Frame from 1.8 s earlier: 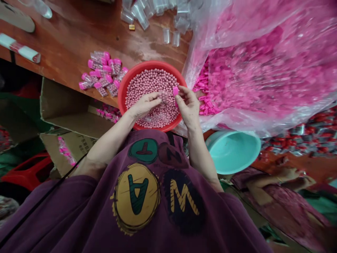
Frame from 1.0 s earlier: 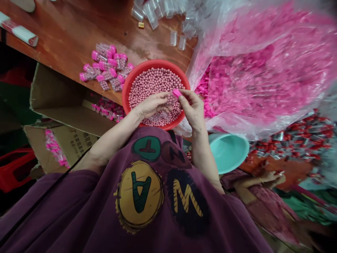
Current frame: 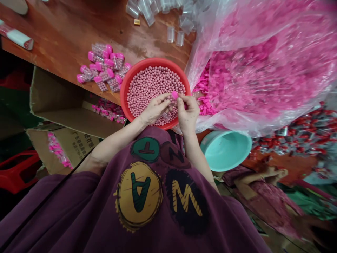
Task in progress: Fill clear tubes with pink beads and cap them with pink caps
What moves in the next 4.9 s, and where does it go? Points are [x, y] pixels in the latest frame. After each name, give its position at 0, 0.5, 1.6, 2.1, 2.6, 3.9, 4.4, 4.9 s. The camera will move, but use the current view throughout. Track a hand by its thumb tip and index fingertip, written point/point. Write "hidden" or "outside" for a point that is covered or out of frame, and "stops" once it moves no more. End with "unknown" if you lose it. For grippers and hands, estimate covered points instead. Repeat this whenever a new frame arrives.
clear tube of pink beads: [172, 102] [169, 102] [130, 78] [125, 69] stops
pink cap: [174, 96] [173, 97] [133, 72] [130, 63] stops
clear tube of pink beads: hidden hidden [161, 115] [161, 108] [167, 106] [169, 90] [174, 89] [160, 91]
pink cap: hidden hidden hidden hidden hidden [199, 96] [193, 80] [182, 98]
left hand: [172, 99]/[175, 96] [175, 99]/[176, 97] [142, 76]/[136, 70] [158, 113]/[162, 105] [166, 109]/[171, 100] [172, 90]/[176, 85] [170, 95]/[181, 82] [166, 93]/[162, 96]
right hand: [179, 97]/[175, 97] [177, 106]/[174, 96] [163, 103]/[165, 94] [162, 104]/[164, 104] [163, 97]/[164, 101] [199, 99]/[198, 96] [191, 84]/[193, 77] [182, 100]/[182, 98]

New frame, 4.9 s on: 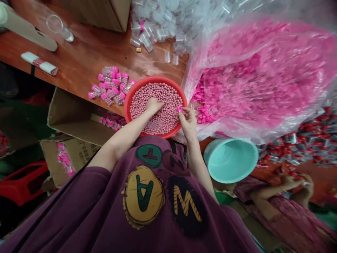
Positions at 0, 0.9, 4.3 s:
clear tube of pink beads: [160, 103] [166, 108] [160, 113]
pink cap: [180, 109] [170, 100] [165, 111]
left hand: [165, 105]/[162, 107] [165, 107]/[171, 103] [168, 112]/[164, 111]
right hand: [179, 111]/[180, 109] [172, 101]/[170, 98] [162, 114]/[167, 112]

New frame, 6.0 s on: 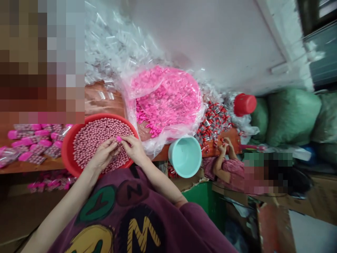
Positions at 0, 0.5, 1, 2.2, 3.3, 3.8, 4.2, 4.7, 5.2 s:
clear tube of pink beads: [116, 145] [115, 142] [116, 143] [117, 146] [78, 145] hidden hidden hidden hidden
pink cap: [119, 139] [116, 137] [117, 137] [117, 140] [80, 138] hidden hidden hidden hidden
clear tube of pink beads: hidden hidden hidden hidden [109, 155] [107, 147] [116, 142] [116, 138] [114, 141]
left hand: [122, 143]/[119, 139] [118, 137]/[116, 137] [117, 138]/[117, 137] [118, 140]/[115, 140] [81, 137]/[78, 135] [112, 148]/[111, 141] [109, 143]/[112, 139] [115, 143]/[119, 141] [114, 141]/[117, 137]
right hand: [120, 140]/[117, 139] [119, 139]/[115, 136] [119, 139]/[115, 136] [114, 149]/[114, 136] [111, 145]/[107, 137] [107, 150]/[111, 142] [119, 135]/[116, 143] [146, 125]/[144, 125] [127, 132]/[127, 128]

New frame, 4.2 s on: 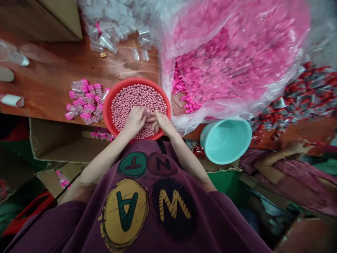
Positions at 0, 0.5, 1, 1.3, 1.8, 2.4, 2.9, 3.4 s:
clear tube of pink beads: [150, 115] [149, 110] [148, 113] [148, 114] [144, 115] [146, 120] [141, 125] [148, 123]
pink cap: hidden hidden [165, 102] [151, 106] [151, 105] [148, 113] [143, 120] [149, 117]
left hand: [143, 114]/[146, 111] [148, 115]/[152, 113] [148, 113]/[151, 110] [148, 114]/[152, 111] [145, 113]/[147, 110] [149, 113]/[149, 114] [149, 123]/[147, 120] [155, 126]/[153, 120]
right hand: [153, 108]/[149, 116] [184, 98]/[181, 98] [162, 104]/[162, 100] [152, 107]/[148, 102] [152, 107]/[149, 102] [148, 114]/[145, 112] [149, 121]/[142, 120] [145, 125]/[147, 115]

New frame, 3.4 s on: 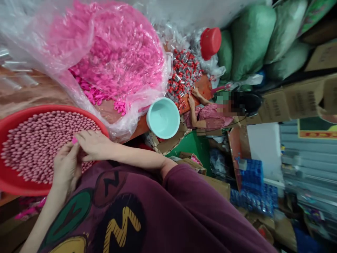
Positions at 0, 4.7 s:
left hand: [87, 144]/[78, 141] [70, 130]/[64, 127]
right hand: [78, 151]/[73, 139] outside

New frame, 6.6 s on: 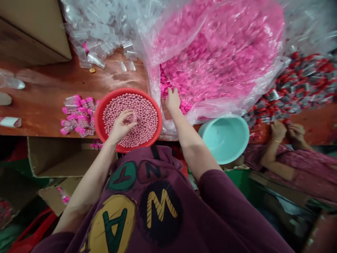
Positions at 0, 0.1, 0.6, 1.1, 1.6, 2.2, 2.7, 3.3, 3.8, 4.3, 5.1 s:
clear tube of pink beads: hidden [133, 119] [141, 118] [142, 118] [143, 122] [147, 127] [139, 126] [138, 124] [137, 127] stops
pink cap: hidden hidden [185, 104] [148, 118] [150, 122] [153, 121] [148, 120] [141, 119] [143, 120] [143, 119] [138, 120]
right hand: [165, 97]/[166, 90] [163, 99]/[166, 93] [179, 102]/[177, 99] [152, 126]/[151, 121] [149, 126]/[150, 123] [154, 121]/[152, 118] unknown

